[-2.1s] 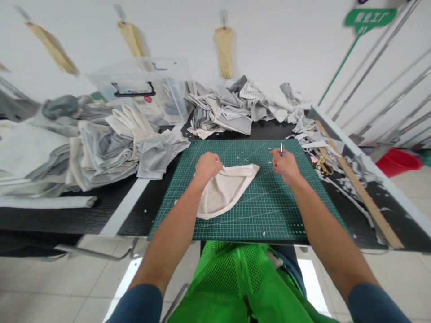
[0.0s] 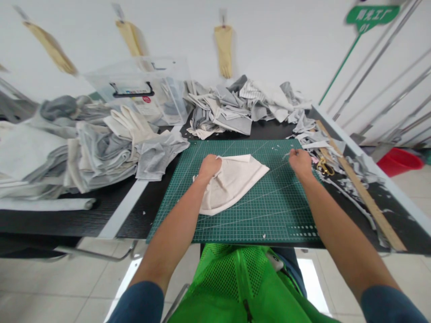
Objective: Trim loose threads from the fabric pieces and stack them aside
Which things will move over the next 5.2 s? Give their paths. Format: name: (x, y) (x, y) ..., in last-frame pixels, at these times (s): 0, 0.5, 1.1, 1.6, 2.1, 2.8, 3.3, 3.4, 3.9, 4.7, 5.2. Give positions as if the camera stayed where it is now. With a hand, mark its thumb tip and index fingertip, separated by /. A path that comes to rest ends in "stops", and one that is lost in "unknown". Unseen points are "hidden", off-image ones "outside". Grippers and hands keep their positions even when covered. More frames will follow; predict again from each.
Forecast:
cream fabric piece: (230, 182) (227, 182) (233, 184) (237, 184) (239, 183) (238, 177) (248, 163) (251, 163) (248, 181) (248, 180) (232, 167)
small dark thread snips: (294, 153) (265, 161) (270, 162) (266, 166) (266, 167) (274, 164) hidden hidden hidden (257, 160) (248, 164)
left hand: (219, 161)/(220, 165) (219, 166)/(222, 165) (224, 163)/(220, 168) (221, 163)/(217, 151) (216, 167)/(222, 162) (210, 160)/(215, 155) (207, 142)/(210, 147) (208, 138)/(209, 146) (231, 170)/(225, 154) (254, 176)/(248, 165) (226, 161)/(220, 152)
right hand: (293, 151)/(292, 156) (260, 162)/(258, 164) (263, 166)/(264, 166) (263, 170)/(259, 164) (266, 170)/(261, 162) (270, 166)/(268, 162) (291, 146)/(290, 152) (295, 143)/(294, 151) (265, 169)/(275, 160) (248, 167)/(256, 149) (239, 168)/(243, 171)

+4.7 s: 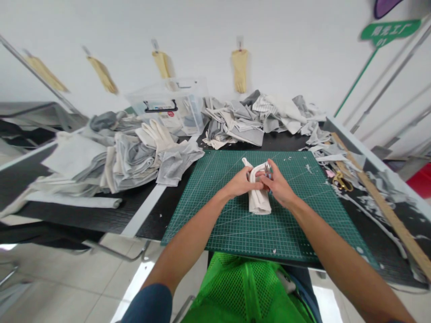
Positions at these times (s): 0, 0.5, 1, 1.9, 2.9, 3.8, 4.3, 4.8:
cream fabric piece: (259, 190) (244, 177) (189, 153) (174, 159) stops
small dark thread snips: (269, 171) (259, 175) (208, 162) hidden hidden (268, 176) (273, 172) (279, 168)
grey fabric piece with white edges: (249, 135) (249, 135) (249, 135) (247, 134) (245, 146) (233, 170) (245, 170) (266, 168)
cream folded fabric rectangle: hidden hidden hidden hidden (255, 148) (246, 173) (231, 162) (233, 169)
left hand: (265, 187)/(259, 175) (238, 170)/(233, 161) (186, 153)/(180, 143) (215, 159)/(218, 158) (240, 151)/(241, 153) (228, 170)/(221, 169) (244, 164)/(244, 160) (243, 181)/(249, 175)
right hand: (259, 177)/(268, 160) (251, 178)/(254, 181) (202, 160)/(201, 158) (253, 145)/(252, 142) (245, 160)/(247, 163) (267, 177)/(264, 178) (254, 178)/(255, 163) (268, 168)/(268, 166)

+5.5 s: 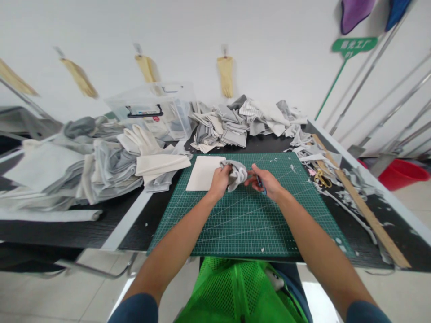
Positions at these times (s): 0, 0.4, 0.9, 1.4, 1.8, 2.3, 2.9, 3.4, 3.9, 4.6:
small dark thread snips: (261, 185) (251, 174) (251, 174) (251, 173) (252, 173) (252, 176) (252, 178) (257, 175) (259, 172) (260, 171)
grey fabric piece with white edges: (235, 174) (237, 181) (245, 181) (246, 184) (246, 188) (250, 191) (255, 210) (254, 207) (246, 206) (243, 205)
left hand: (232, 165)/(233, 174) (232, 165)/(237, 167) (228, 164)/(234, 168) (239, 175)/(240, 171) (233, 189)/(244, 171) (231, 179)/(231, 169) (240, 184)/(238, 166) (240, 175)/(236, 167) (237, 177)/(244, 174) (241, 177)/(242, 169)
right hand: (252, 164)/(246, 176) (240, 180)/(241, 169) (262, 168)/(266, 168) (258, 172)/(255, 173) (247, 176)/(246, 168) (257, 182)/(259, 181) (244, 182)/(244, 181) (248, 176)/(250, 180) (248, 173)/(248, 174) (248, 171)/(251, 173)

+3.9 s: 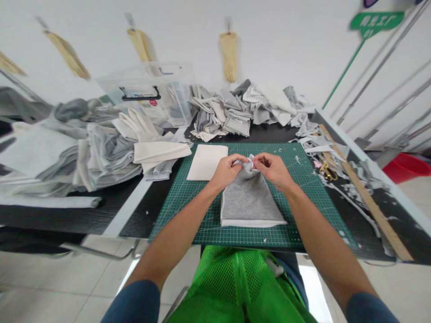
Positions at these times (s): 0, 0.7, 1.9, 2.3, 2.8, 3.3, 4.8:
right hand: (252, 163)/(252, 164) (253, 160)/(255, 164) (259, 159)/(260, 164) (261, 162)/(264, 158) (264, 157)/(257, 151) (253, 169)/(248, 164) (250, 170)/(248, 165)

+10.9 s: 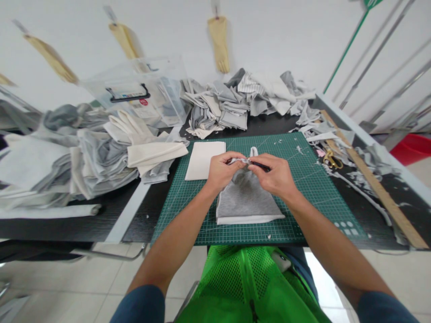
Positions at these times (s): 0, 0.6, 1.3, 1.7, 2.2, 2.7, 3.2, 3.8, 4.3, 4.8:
small dark thread snips: (259, 165) (258, 165) (258, 165) (257, 165) (257, 165) (257, 165) (268, 159) (271, 157) (279, 150) (262, 166)
left hand: (249, 162)/(245, 160) (246, 162)/(246, 161) (245, 163)/(245, 162) (244, 164)/(245, 162) (244, 165)/(245, 163) (243, 165)/(245, 163) (247, 161)/(244, 161) (243, 157)/(245, 161) (243, 171)/(237, 173) (244, 160)/(244, 158)
right hand: (250, 167)/(245, 162) (249, 166)/(245, 162) (251, 167)/(245, 162) (250, 167)/(245, 162) (249, 168)/(245, 163) (251, 167)/(245, 165) (252, 163)/(255, 151) (257, 155)/(259, 162) (266, 148)/(267, 155) (250, 167)/(249, 166)

